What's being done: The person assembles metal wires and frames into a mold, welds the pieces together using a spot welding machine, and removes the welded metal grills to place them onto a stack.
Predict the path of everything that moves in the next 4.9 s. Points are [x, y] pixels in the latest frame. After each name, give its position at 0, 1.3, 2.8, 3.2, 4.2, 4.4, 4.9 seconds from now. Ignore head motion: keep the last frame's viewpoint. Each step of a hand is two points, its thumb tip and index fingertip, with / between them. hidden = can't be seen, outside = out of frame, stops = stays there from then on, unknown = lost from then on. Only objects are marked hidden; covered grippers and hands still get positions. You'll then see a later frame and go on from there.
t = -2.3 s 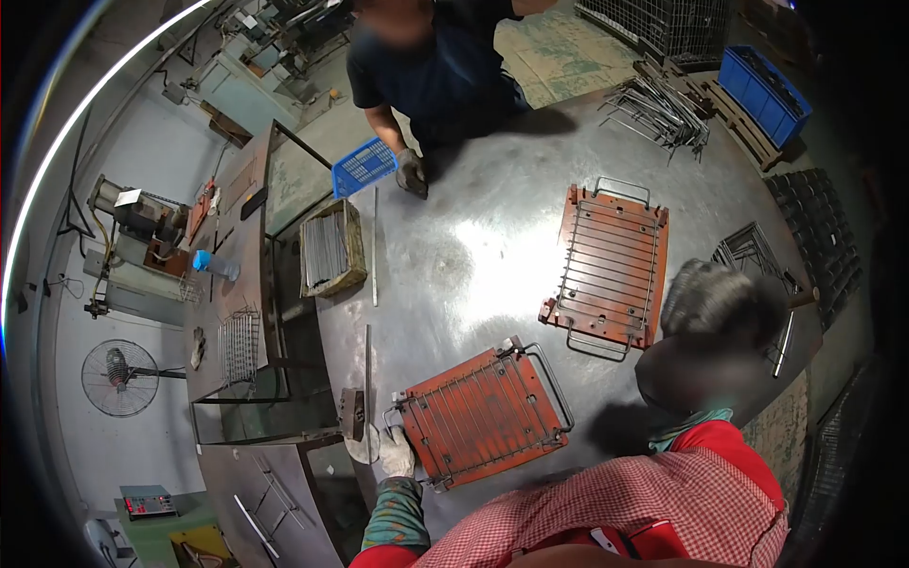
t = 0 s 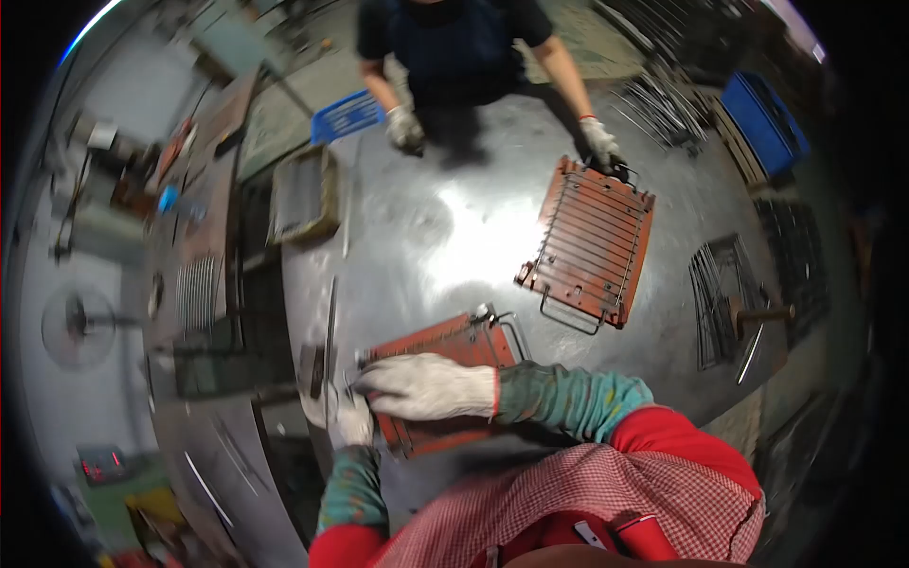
red-brown mold board with handles: [443, 381] [443, 381] [443, 381] [443, 381] [474, 425] [479, 438] [480, 445]
flat-bar metal clamp frame: [224, 471] [306, 527] [480, 460] [480, 431] [491, 453] [492, 470] [491, 480]
metal wire grill: [443, 376] [477, 434] [477, 434] [477, 434] [480, 437] [483, 449] [483, 456]
left hand: [346, 384]/[341, 372] [377, 521]/[366, 508] [417, 453]/[412, 448] [417, 452]/[407, 449] [424, 467]/[411, 461] [429, 478]/[412, 472] [425, 487]/[412, 482]
right hand: [383, 403]/[370, 380] [363, 511]/[382, 492] [545, 410]/[554, 396] [593, 389]/[629, 346] [551, 428]/[568, 407] [553, 435]/[569, 414] [546, 437]/[563, 414]

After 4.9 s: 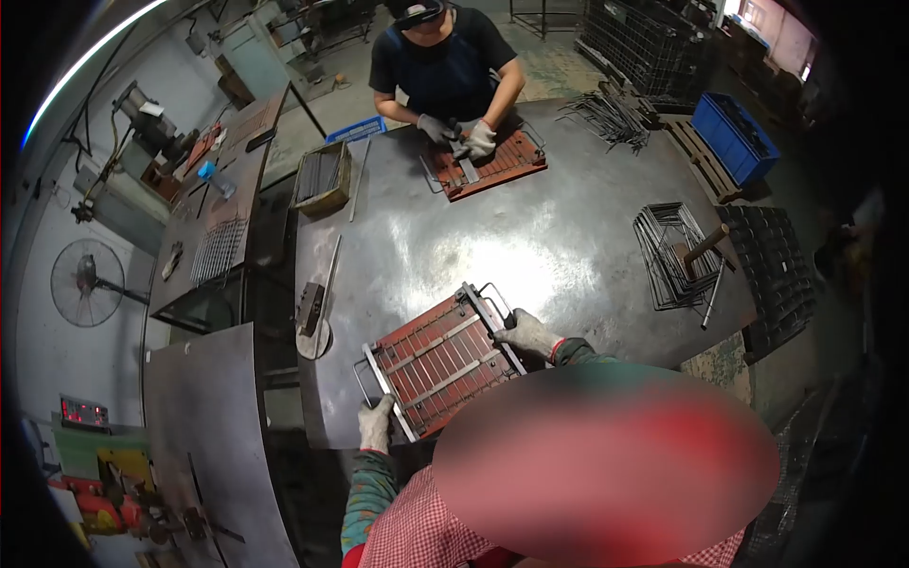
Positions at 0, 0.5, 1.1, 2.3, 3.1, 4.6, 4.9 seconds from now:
red-brown mold board with handles: [442, 364] [441, 363] [444, 362] [273, 514] [235, 527] [226, 511] [234, 541]
flat-bar metal clamp frame: [443, 362] [442, 362] [445, 359] [269, 515] [229, 528] [219, 511] [226, 538]
metal wire grill: [442, 364] [441, 363] [444, 362] [272, 515] [232, 528] [222, 512] [231, 540]
left hand: [389, 398]/[380, 405] [395, 400]/[380, 405] [395, 399]/[383, 406] [272, 561]/[277, 562] [240, 567]/outside [230, 552]/[239, 556] outside
right hand: [496, 337]/[511, 323] [623, 245]/[628, 227] [495, 335]/[515, 316] [269, 467]/[276, 437] [216, 484]/[214, 462] [206, 467]/[210, 451] [213, 502]/[215, 482]

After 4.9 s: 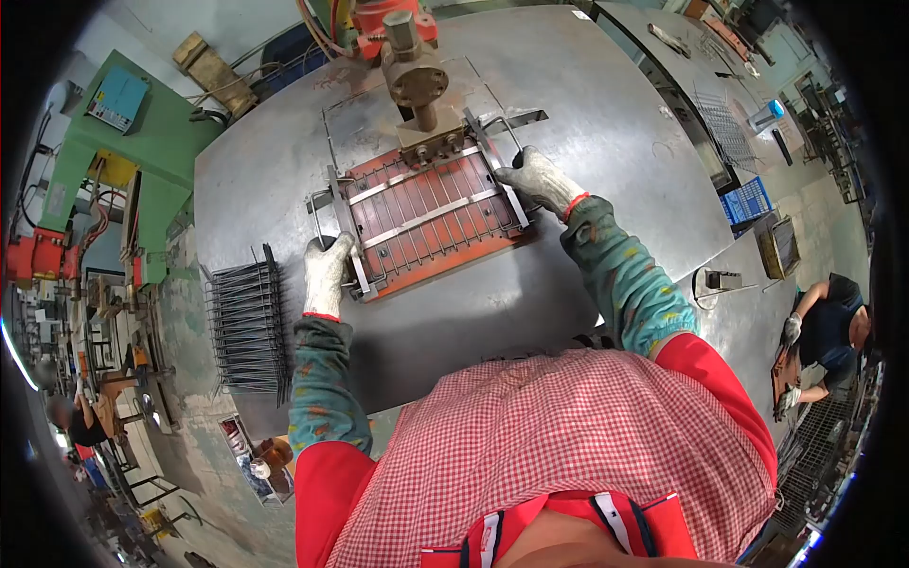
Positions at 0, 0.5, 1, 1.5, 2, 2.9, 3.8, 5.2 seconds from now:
red-brown mold board with handles: [426, 216] [419, 207] [437, 192] [466, 196] [481, 188] [430, 212] [495, 246] [467, 286]
flat-bar metal clamp frame: [423, 199] [412, 198] [437, 193] [466, 193] [481, 185] [427, 207] [638, 154] [634, 155]
metal wire grill: [426, 210] [420, 204] [437, 192] [466, 195] [481, 187] [429, 211] [491, 246] [469, 275]
left hand: [347, 239]/[345, 247] [330, 237]/[332, 247] [472, 273]/[461, 254] [391, 221]/[366, 224] [409, 212]/[387, 217] [350, 244]/[340, 249] [396, 204]/[374, 208] [221, 386]/[232, 401]
right hand: [499, 174]/[522, 167] [486, 153]/[509, 140] [525, 151]/[556, 129] [534, 153]/[557, 149] [550, 144]/[567, 153] [497, 165]/[524, 169] [704, 189]/[702, 176] [331, 232]/[326, 202]

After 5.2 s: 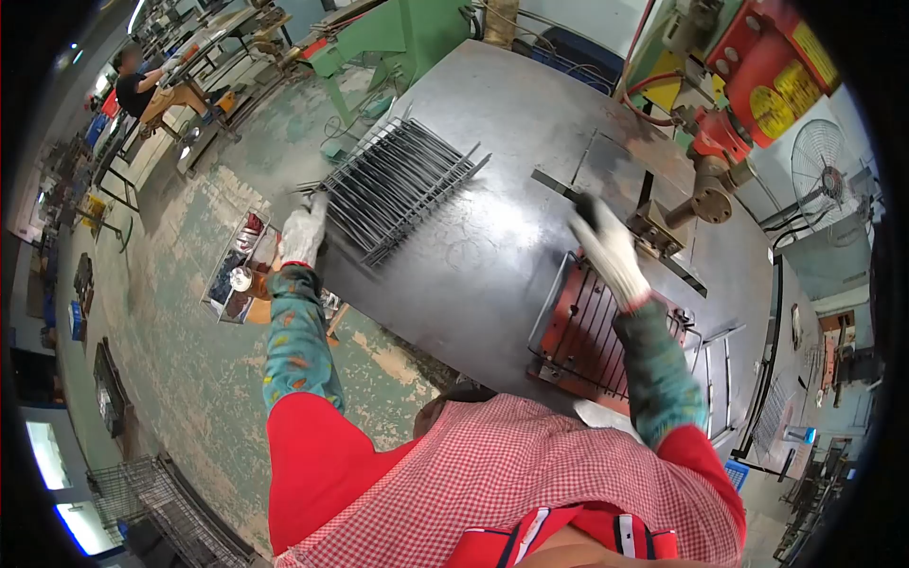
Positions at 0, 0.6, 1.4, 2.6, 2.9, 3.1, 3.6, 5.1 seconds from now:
red-brown mold board with handles: [604, 338] [604, 338] [604, 338] [620, 381] [614, 515] outside outside outside
metal wire grill: [608, 338] [608, 338] [400, 209] hidden hidden hidden hidden hidden
left hand: [324, 194]/[306, 214] [330, 203]/[320, 215] [303, 207]/[308, 210] [570, 300]/[562, 295] [631, 455]/[628, 429] outside/[631, 546] outside outside
right hand: [578, 219]/[587, 197] [487, 151]/[487, 146] [487, 157]/[491, 160] [648, 444]/[646, 437] [590, 555]/[582, 546] outside outside outside

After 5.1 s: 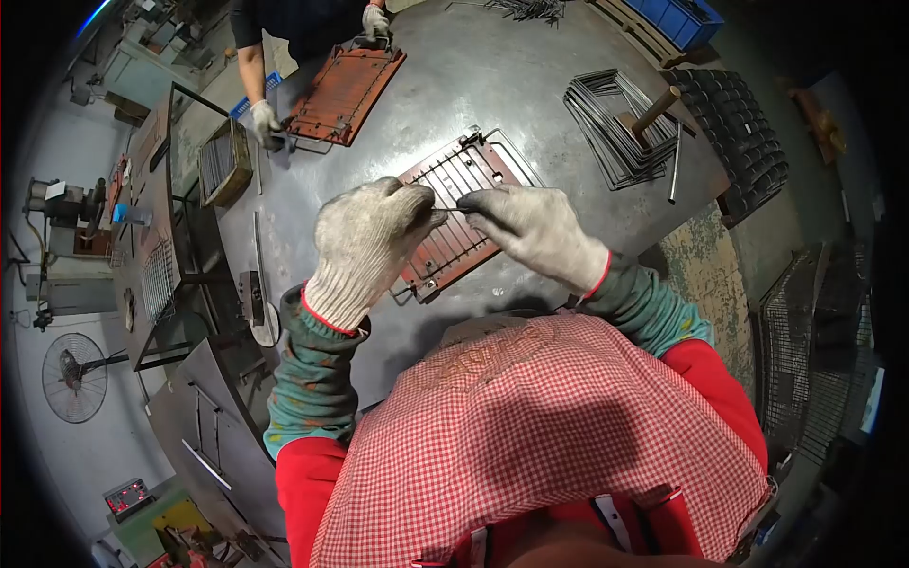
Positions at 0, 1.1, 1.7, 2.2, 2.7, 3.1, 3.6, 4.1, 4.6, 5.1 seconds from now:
rectangular wire frame: [452, 234] [462, 256] [460, 253] [484, 204] [463, 202] [445, 194] [450, 177] [450, 179] [471, 156] [488, 186]
left hand: [436, 211]/[421, 200] [429, 168]/[425, 176] [422, 166]/[418, 175] [424, 221]/[418, 215] [427, 276]/[427, 263] [421, 268]/[413, 256] [447, 231]/[423, 239] [442, 231]/[424, 239] [404, 232]/[408, 207] [379, 256]/[363, 254]
right hand: [477, 223]/[474, 203] [492, 239]/[482, 229] [482, 232]/[477, 224] [538, 152]/[503, 171] [541, 153]/[520, 153] [518, 163]/[498, 166] [529, 158]/[514, 158] [530, 156]/[515, 157] [560, 134]/[539, 135] [529, 128]/[519, 131]

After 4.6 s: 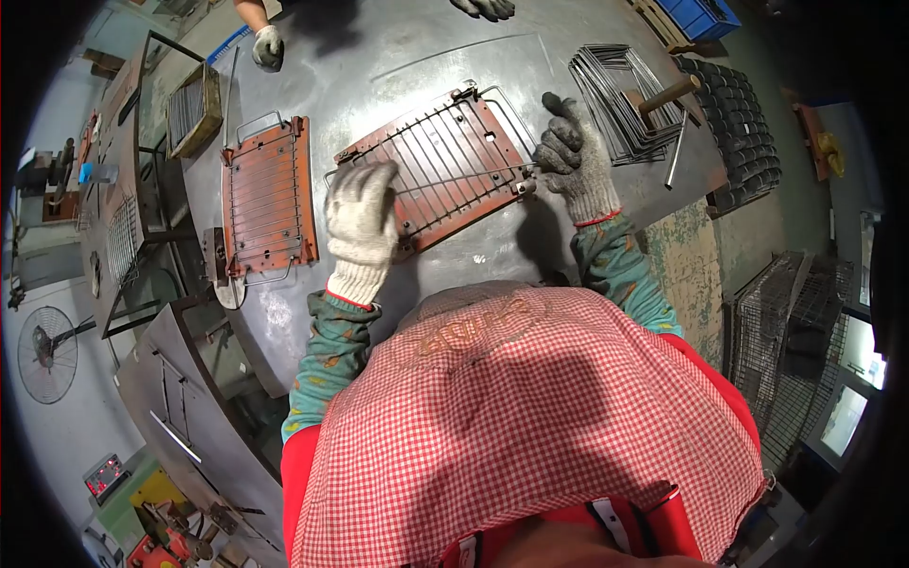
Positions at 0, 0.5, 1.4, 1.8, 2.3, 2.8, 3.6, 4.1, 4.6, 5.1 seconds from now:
red-brown mold board with handles: [438, 173] [438, 173] [438, 173] [432, 175] [429, 133] [358, 25] stops
red-brown mold board with handles: [268, 197] [268, 197] [268, 197] [268, 197] [268, 197] [255, 214] [323, 296] [294, 309] [309, 297] [294, 326]
flat-bar metal clamp frame: [175, 402] [175, 402] [175, 402] [175, 402] [175, 402] [175, 402] [176, 403] [276, 303] [307, 295] [292, 324]
rectangular wire frame: [462, 114] [477, 146] [446, 176] [438, 177] [439, 135] [370, 19] stops
left hand: [384, 193]/[390, 166] [352, 216]/[335, 213] [360, 211]/[358, 214] [374, 212]/[358, 217] [356, 212]/[345, 213] [257, 267]/[270, 267] [294, 334]/[301, 337] [259, 345]/[276, 342] [283, 343]/[282, 348] [270, 379]/[275, 383]
right hand: [573, 103]/[549, 101] [541, 92]/[527, 94] [562, 153]/[550, 157] [532, 186]/[528, 193] [453, 170]/[439, 181] [431, 161]/[423, 165] [178, 375]/[180, 357] [316, 251]/[319, 234] [330, 236]/[341, 221] [309, 252]/[325, 232]

